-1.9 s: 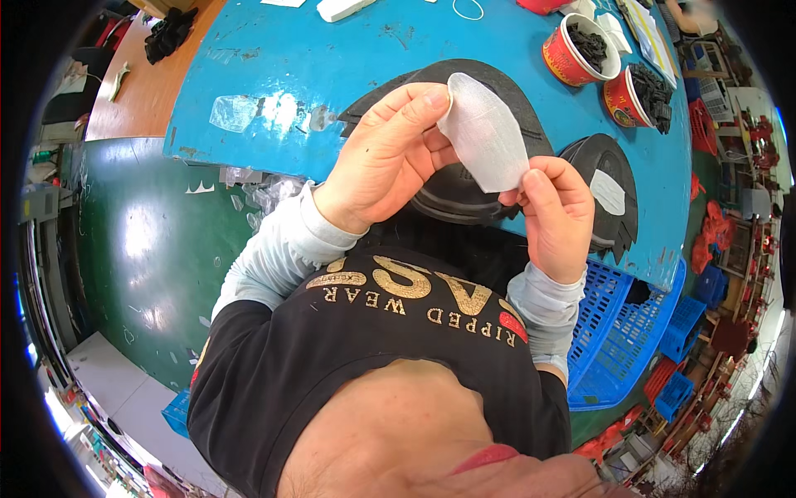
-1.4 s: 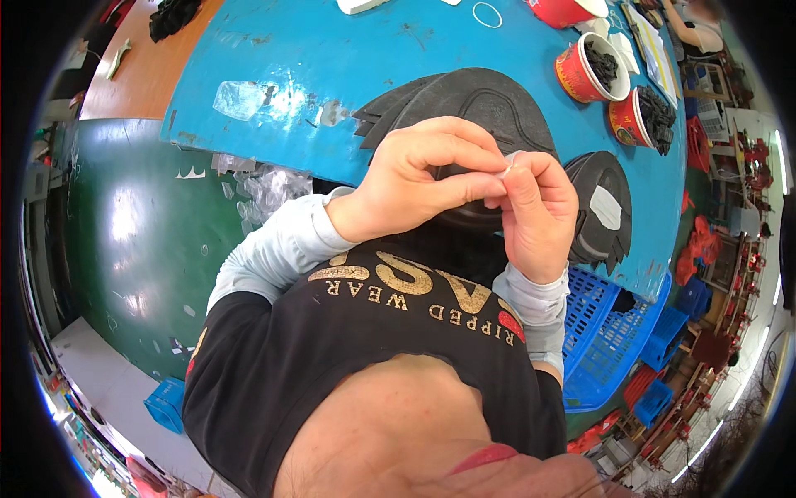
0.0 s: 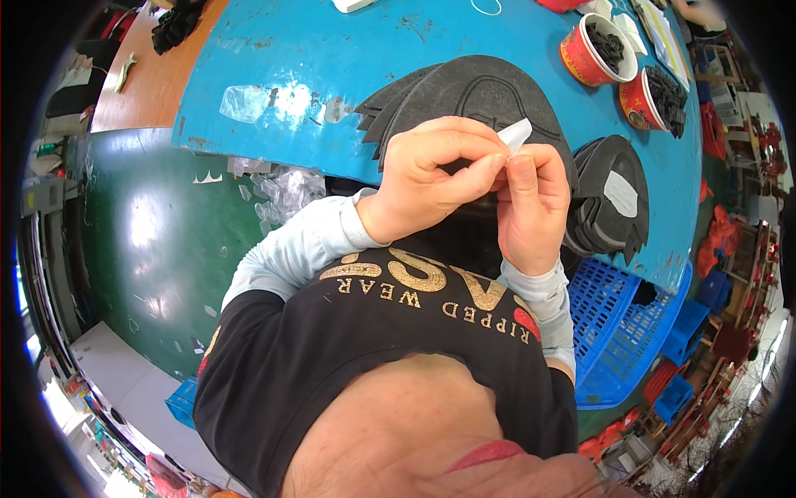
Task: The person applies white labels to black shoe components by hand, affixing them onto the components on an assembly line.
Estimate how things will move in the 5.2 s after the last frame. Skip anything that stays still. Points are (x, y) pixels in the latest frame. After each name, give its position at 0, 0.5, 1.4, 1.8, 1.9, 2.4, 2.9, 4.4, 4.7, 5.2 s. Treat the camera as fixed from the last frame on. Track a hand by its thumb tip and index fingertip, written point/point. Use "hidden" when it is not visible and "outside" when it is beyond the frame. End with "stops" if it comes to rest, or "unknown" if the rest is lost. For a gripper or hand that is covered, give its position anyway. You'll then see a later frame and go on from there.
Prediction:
white adhesive label: (514, 136) (505, 147) (523, 98) (499, 128) (503, 132) (489, 133) (491, 132) (622, 190) stops
black shoe component: (483, 112) (483, 112) (483, 112) (483, 112) (483, 112) (483, 112) (484, 132) (613, 189) (611, 189) (612, 196)
left hand: (493, 162)/(502, 157) (483, 151)/(489, 142) (437, 81)/(453, 18) (478, 182)/(499, 124) (479, 188)/(497, 131) (458, 194)/(475, 129) (393, 202)/(393, 165) outside outside (439, 121)/(447, 117)
right hand: (523, 160)/(508, 165) (535, 165)/(524, 158) (571, 140)/(574, 128) (529, 159)/(529, 147) (532, 162)/(531, 151) (458, 199)/(510, 119) (538, 153)/(568, 138) (645, 205)/(648, 207) (643, 203)/(647, 205) (608, 177)/(613, 154)

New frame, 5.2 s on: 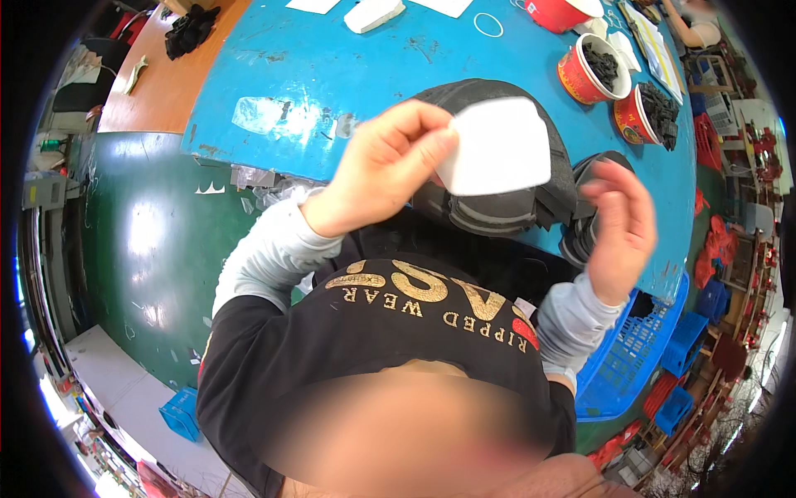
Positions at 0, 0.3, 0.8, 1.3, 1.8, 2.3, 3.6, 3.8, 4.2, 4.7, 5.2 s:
white adhesive label: hidden hidden (510, 153) (497, 156) (499, 168) (492, 183) (503, 159) (501, 131) (528, 156) (500, 194) (506, 154)
white adhesive label: hidden hidden hidden hidden hidden hidden hidden (591, 203) (549, 219) (527, 248) hidden
small bunch of white labels: (495, 147) (499, 163) (448, 113) (476, 147) (481, 143) (478, 142) (435, 164) (439, 153) (445, 158) (447, 213) (458, 170)
left hand: (450, 137)/(457, 134) (460, 162)/(465, 149) (430, 156)/(462, 136) (489, 191)/(483, 171) (483, 178)/(478, 167) (479, 173)/(475, 160) (437, 135)/(438, 143) (423, 110)/(432, 129) (433, 136)/(442, 136) (461, 208)/(456, 181) (478, 137)/(450, 144)
right hand: (604, 190)/(609, 168) (542, 183)/(540, 178) (539, 172)/(546, 169) (508, 175)/(499, 168) (517, 176)/(504, 172) (524, 178)/(515, 175) (580, 185)/(577, 182) (621, 198)/(636, 193) (549, 186)/(560, 169) (530, 196)/(529, 190) (534, 157)/(545, 160)

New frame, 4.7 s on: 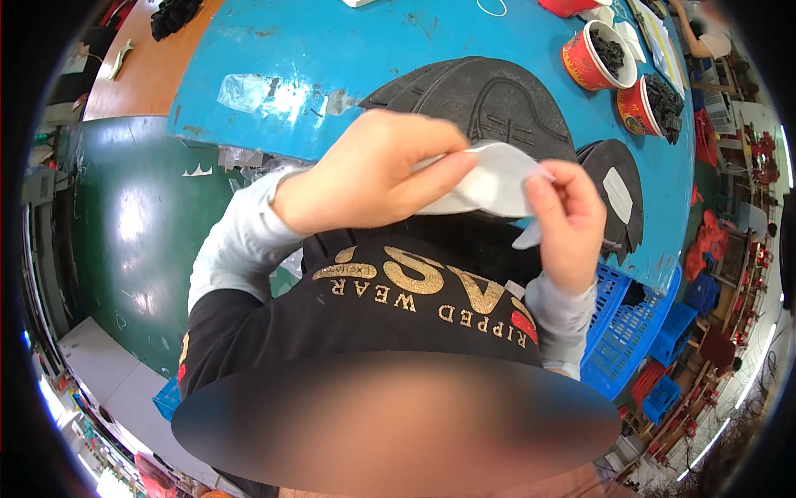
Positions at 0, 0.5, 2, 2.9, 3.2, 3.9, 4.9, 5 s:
white adhesive label: (504, 178) (509, 136) (623, 202) stops
black shoe component: (494, 127) (494, 127) (501, 132) (620, 200) stops
white adhesive label: (527, 235) hidden hidden (641, 247) (546, 183) (515, 152) (524, 167) (537, 158)
small bunch of white labels: (445, 197) (457, 151) hidden hidden hidden hidden (454, 215) (461, 219)
left hand: (461, 192)/(456, 163) (479, 117)/(448, 123) (451, 165)/(504, 135) (473, 198)/(513, 181) (533, 188)/(526, 161) (471, 161)/(462, 130) (498, 166)/(512, 158) (505, 167)/(517, 158)
right hand: (533, 181)/(532, 174) (537, 141)/(547, 144) (543, 163)/(573, 149) (693, 232)/(692, 215) (627, 158)/(593, 129) (567, 165)/(591, 153) (536, 185)/(558, 176) (532, 183)/(558, 173)

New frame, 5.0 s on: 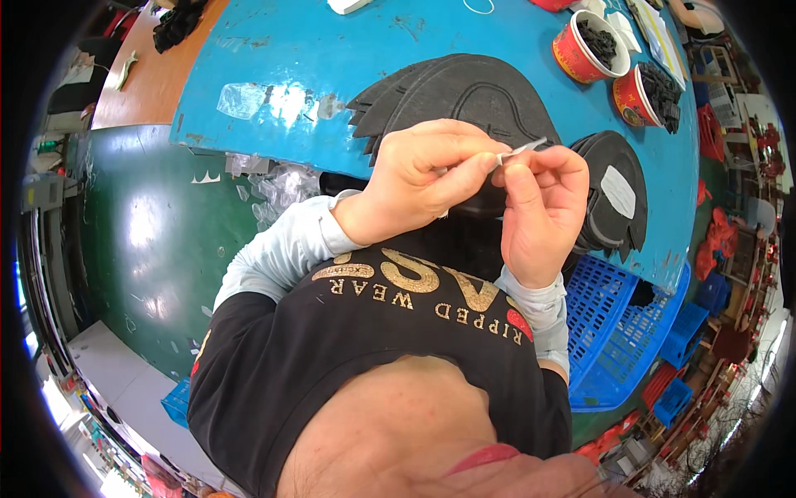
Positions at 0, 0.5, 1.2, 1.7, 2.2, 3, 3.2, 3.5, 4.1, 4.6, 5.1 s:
white adhesive label: (520, 149) (513, 144) (495, 151) (497, 155) (501, 174) (490, 142) (505, 158) (492, 144) (488, 158) (480, 174) (509, 166)
small bunch of white labels: (444, 214) (443, 212) (441, 210) (435, 190) (428, 169) hidden hidden hidden (425, 215) (424, 163) (432, 213)
left hand: (487, 160)/(499, 151) (486, 158)/(499, 147) (476, 156)/(484, 158) (482, 159)/(488, 149) (468, 158)/(467, 160) (476, 170)/(476, 165) (488, 171)/(485, 163) (476, 172)/(482, 163) (470, 169)/(474, 158) (482, 178)/(480, 123) (486, 163)/(487, 161)
right hand: (516, 175)/(543, 164) (511, 169)/(542, 156) (511, 171)/(541, 177) (504, 170)/(542, 168) (522, 183)/(564, 178) (542, 190)/(566, 158) (526, 185)/(536, 147) (523, 167)/(521, 156) (509, 182)/(547, 176) (517, 192)/(555, 182) (552, 177)/(561, 139)

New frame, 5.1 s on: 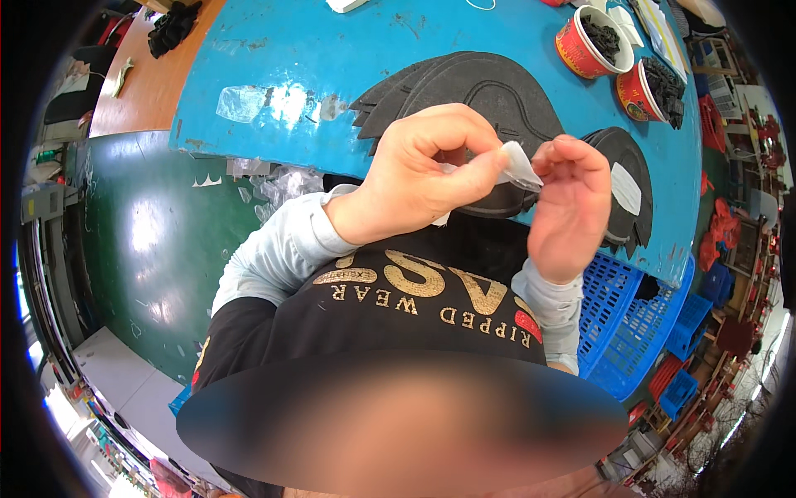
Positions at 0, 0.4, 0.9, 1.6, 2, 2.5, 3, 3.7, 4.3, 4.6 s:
white adhesive label: (517, 167) (510, 144) (531, 150) (470, 115) (552, 119) (490, 136) (492, 149) (489, 141) stops
small bunch of white labels: (442, 217) (391, 212) (333, 209) (381, 188) (309, 166) hidden hidden hidden hidden hidden
clear backing film: hidden hidden (427, 162) (434, 108) (376, 93) (434, 98) (438, 110) (442, 123) hidden hidden
left hand: (495, 165)/(496, 163) (507, 209)/(488, 179) (392, 161)/(386, 178) (397, 88)/(424, 116) (348, 101)/(329, 120) (403, 126)/(391, 136) (432, 183)/(426, 180) (416, 175)/(405, 176) (480, 126)/(476, 127) (449, 114)/(450, 113)
right hand: (562, 178)/(570, 139) (548, 155)/(552, 148) (607, 136)/(595, 130) (434, 192)/(471, 130) (565, 146)/(563, 128) (522, 153)/(514, 136) (494, 207)/(513, 162) (474, 196)/(527, 136) (492, 96)/(524, 58) (521, 114)/(562, 93)

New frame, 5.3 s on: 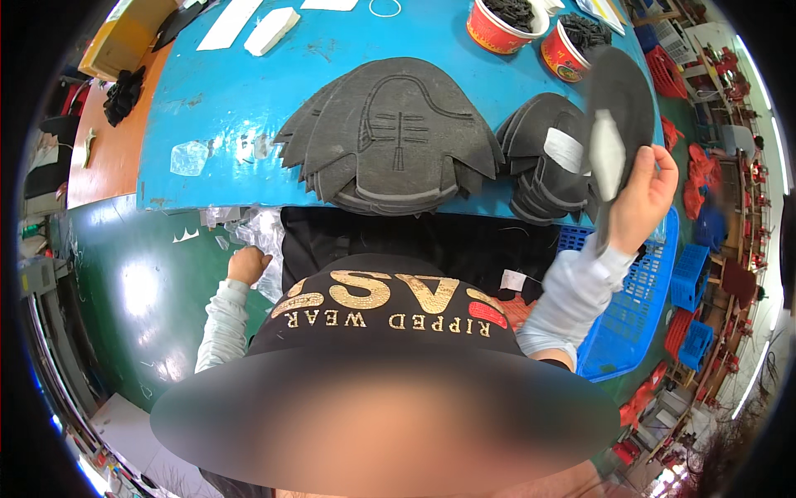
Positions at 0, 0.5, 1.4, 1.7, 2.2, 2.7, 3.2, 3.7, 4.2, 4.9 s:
white adhesive label: (607, 154) (557, 154) (557, 154) (557, 154) (557, 154) (557, 154) (557, 154) (557, 154) (557, 154) hidden
black shoe component: (618, 143) (545, 153) stops
small bunch of white labels: hidden (287, 267) (363, 213) (367, 206) (401, 170) (402, 151) (395, 164) (397, 164) (399, 135) (331, 134)
left hand: (271, 255)/(257, 263) (306, 204)/(296, 200) (285, 241)/(276, 219) (360, 200)/(363, 181) (377, 194)/(336, 152) (391, 174)/(386, 161) (391, 170)/(390, 154) (381, 164)/(385, 156) (357, 138)/(369, 135) (272, 134)/(288, 130)
right hand: (645, 148)/(646, 146) (458, 194)/(465, 158) (384, 182)/(376, 204) (389, 181)/(379, 189) (427, 164)/(430, 158) (419, 163)/(406, 162) (416, 162)/(410, 165) (421, 162)/(415, 162) (465, 141)/(448, 124) (503, 130)/(502, 122)

